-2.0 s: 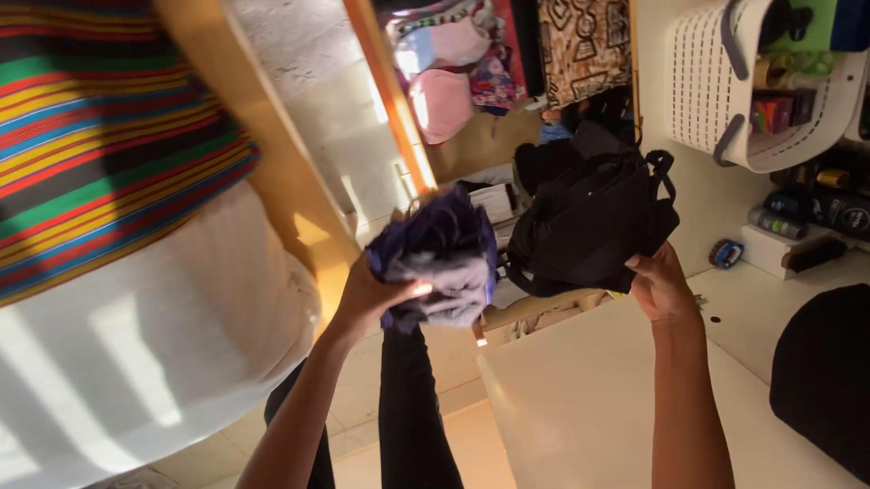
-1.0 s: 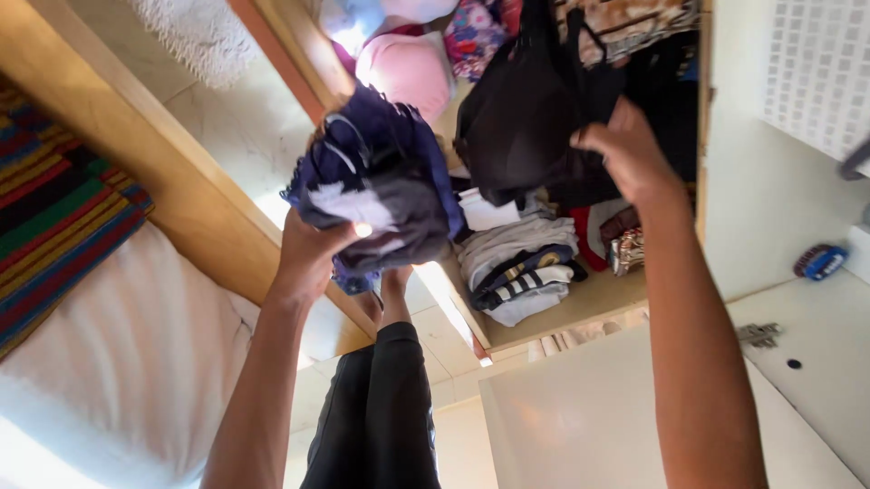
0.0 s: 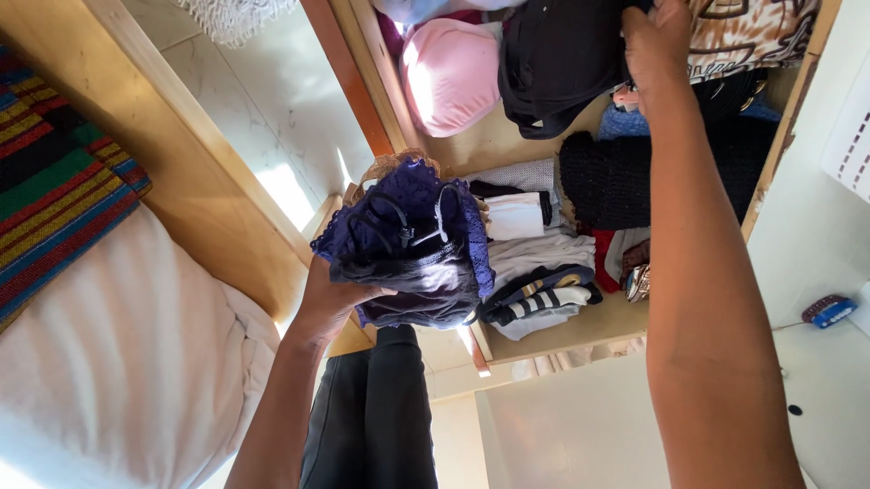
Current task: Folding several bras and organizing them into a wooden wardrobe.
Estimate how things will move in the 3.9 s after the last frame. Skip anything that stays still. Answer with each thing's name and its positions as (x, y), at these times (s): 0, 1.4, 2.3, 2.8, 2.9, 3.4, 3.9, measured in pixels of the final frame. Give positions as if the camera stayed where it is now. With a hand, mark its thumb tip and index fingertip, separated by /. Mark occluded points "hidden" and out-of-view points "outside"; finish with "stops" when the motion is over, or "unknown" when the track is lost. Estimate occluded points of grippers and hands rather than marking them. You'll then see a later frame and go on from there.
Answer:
stack of black bras: (561, 61) (554, 78) stops
stack of navy and purple lace bras: (406, 244) (382, 310) (445, 123) (451, 113) (456, 113) (457, 107) (446, 93)
left hand: (396, 291)/(374, 216) (405, 318)/(389, 241) (433, 164)/(430, 84) (463, 55)/(459, 43) (466, 46)/(460, 33) (459, 42)/(498, 32) (459, 87)/(501, 64)
right hand: (627, 25)/outside (505, 305)/(483, 212) (450, 112)/(470, 40) (464, 140)/(485, 128) (463, 138)/(479, 117) (470, 138)/(496, 89) (557, 61)/(609, 24)

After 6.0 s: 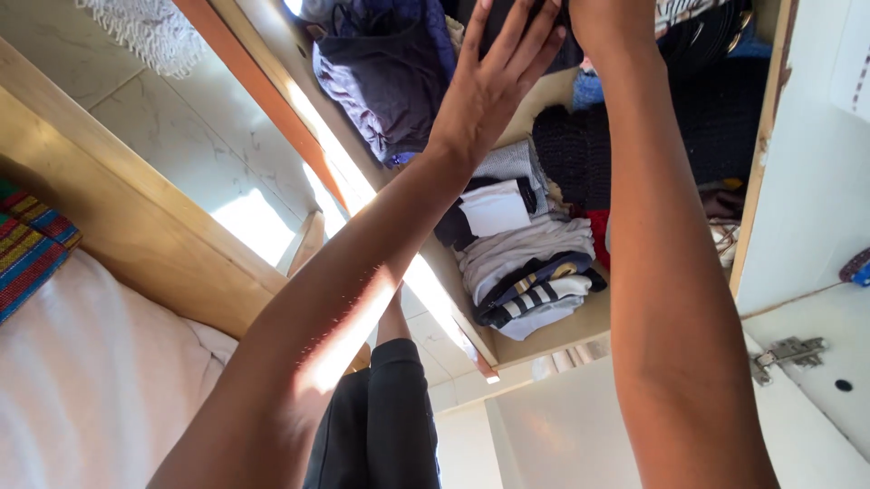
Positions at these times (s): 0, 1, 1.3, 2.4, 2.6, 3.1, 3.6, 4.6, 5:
stack of black bras: (523, 30) (525, 12) stops
left hand: (505, 67)/(561, 13) (482, 135)/(449, 2) outside outside outside unknown
right hand: outside/(580, 1) (495, 45)/outside outside/(329, 446) outside outside unknown

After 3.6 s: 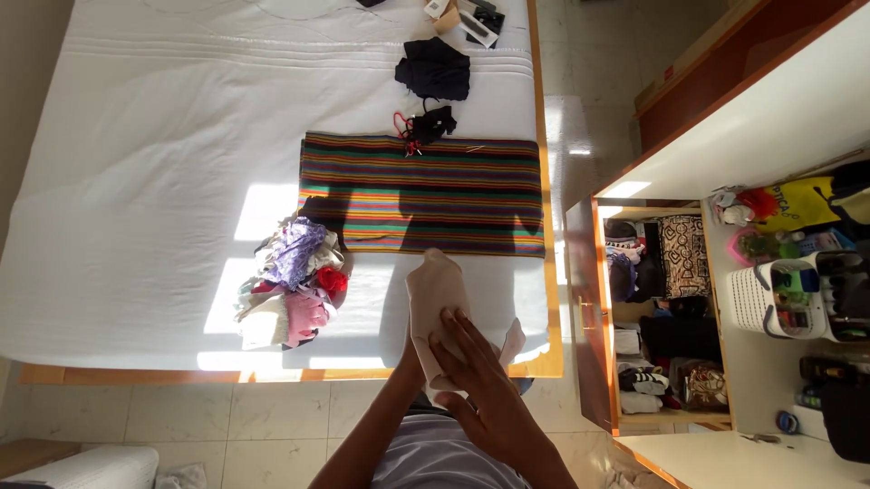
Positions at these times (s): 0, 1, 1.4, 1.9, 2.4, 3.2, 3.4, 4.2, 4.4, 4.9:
beige bra: (442, 315) (441, 288) (429, 274) (429, 280) (431, 273) (420, 269) (421, 267) (439, 287) (458, 295) (456, 320)
left hand: (449, 290)/(450, 277) (427, 294)/(438, 308) (414, 273)/(420, 274) (417, 286)/(415, 266) (441, 323)/(430, 280) (426, 300)/(433, 303) (428, 300)/(427, 289) (407, 308)/(433, 290) (418, 314)/(447, 299) (405, 317)/(431, 311)
right hand: (442, 388)/(431, 342) (447, 335)/(433, 305) (452, 309)/(434, 290) (481, 284)/(476, 262) (463, 297)/(451, 274) (439, 303)/(424, 274) (436, 317)/(426, 282) (478, 288)/(459, 284) (473, 300)/(478, 281) (472, 335)/(468, 305)

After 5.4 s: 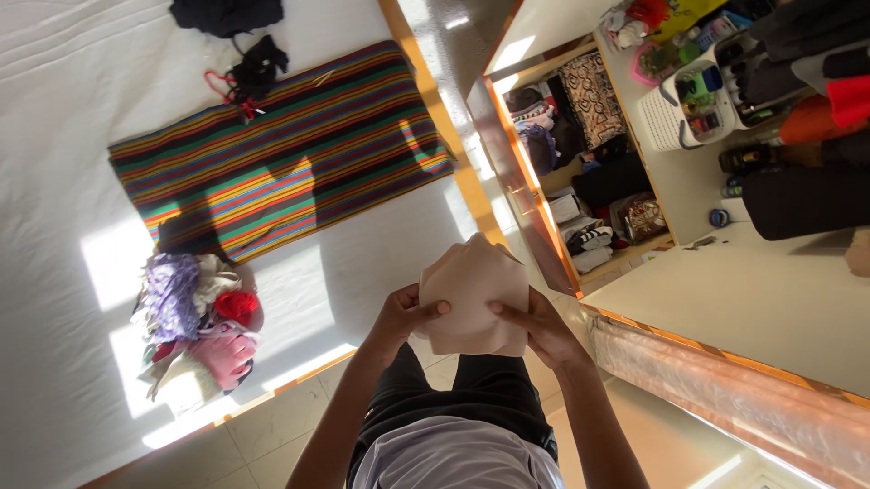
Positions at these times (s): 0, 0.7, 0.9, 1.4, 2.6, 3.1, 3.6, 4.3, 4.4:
beige bra: (474, 296) (609, 197) (610, 159) (572, 133) (569, 121) (569, 122) (588, 115) (555, 204) (547, 217)
left hand: (444, 308)/(446, 293) (599, 199)/(584, 193) (603, 165)/(592, 166) (568, 144)/(554, 137) (542, 150)/(545, 132) (554, 142)/(553, 140) (604, 129)/(596, 134) (545, 207)/(548, 213) (532, 222)/(538, 228)
right hand: (492, 313)/(487, 285) (630, 200)/(619, 204) (636, 156)/(622, 162) (587, 127)/(578, 134) (555, 130)/(586, 109) (564, 144)/(564, 123) (586, 135)/(597, 117) (583, 203)/(584, 200) (585, 204)/(574, 203)

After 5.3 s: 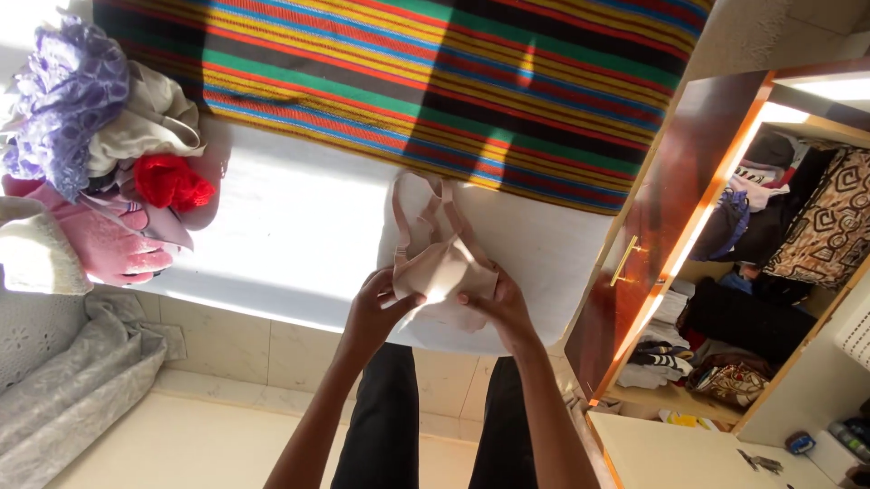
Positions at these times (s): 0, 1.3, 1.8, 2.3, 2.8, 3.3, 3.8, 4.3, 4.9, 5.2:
beige bra: (443, 274) (529, 273) (728, 311) (774, 244) stops
lilac bra: (143, 220) (143, 220) (143, 220) (143, 220) (143, 220) (143, 220) (143, 220) (143, 220) (124, 220) (91, 237)
left hand: (422, 297)/(409, 272) (523, 299)/(513, 259) (744, 329)/(729, 292) (760, 261)/(811, 233) (731, 231)/(768, 220) (723, 255)/(745, 216) (692, 289)/(708, 250) (482, 294)/(452, 256) (127, 263)/(8, 250) (141, 236)/(37, 203)
right hand: (460, 313)/(469, 265) (548, 312)/(540, 282) (729, 344)/(717, 330) (796, 264)/(779, 254) (751, 248)/(800, 232) (751, 243)/(800, 225) (744, 284)/(788, 260) (487, 293)/(485, 264) (161, 247)/(170, 213) (175, 241)/(165, 227)

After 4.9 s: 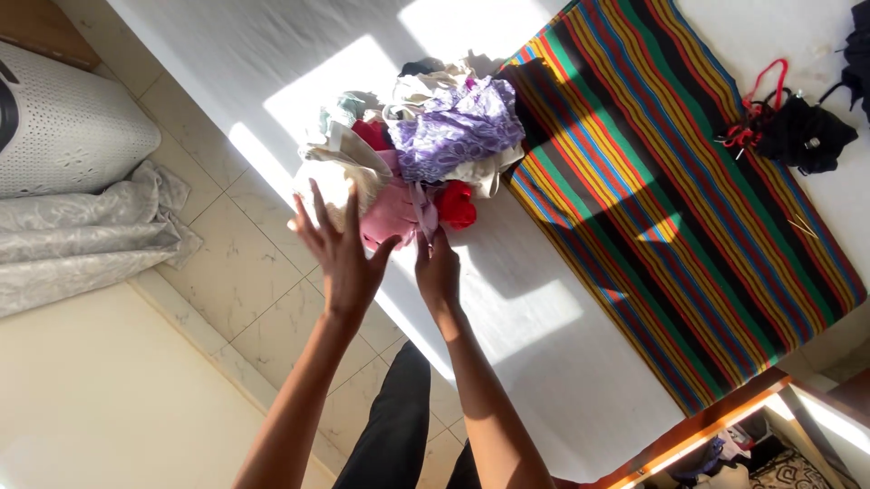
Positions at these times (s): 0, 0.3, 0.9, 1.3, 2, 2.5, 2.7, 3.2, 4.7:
lilac bra: (426, 215) (419, 221) (447, 296) (488, 360) outside (538, 394) (538, 394) (521, 382) (514, 356)
small black garment: hidden hidden hidden (426, 206) (545, 334) (492, 327) (501, 320) (495, 323) (439, 234)
left hand: (397, 241)/(355, 187) (395, 219)/(379, 162) (377, 205)/(368, 161) (393, 214)/(378, 172) (530, 373)/(568, 333) (485, 304)/(508, 294) (491, 325)/(520, 296) (510, 305)/(511, 296) (454, 271)/(481, 249)
right hand: (410, 239)/(429, 219) (445, 252)/(445, 238) (504, 372)/(496, 340) (567, 459)/(560, 430) outside (608, 422)/(633, 388) (540, 340)/(546, 312) (521, 320)/(517, 321) (469, 386)/(500, 329)

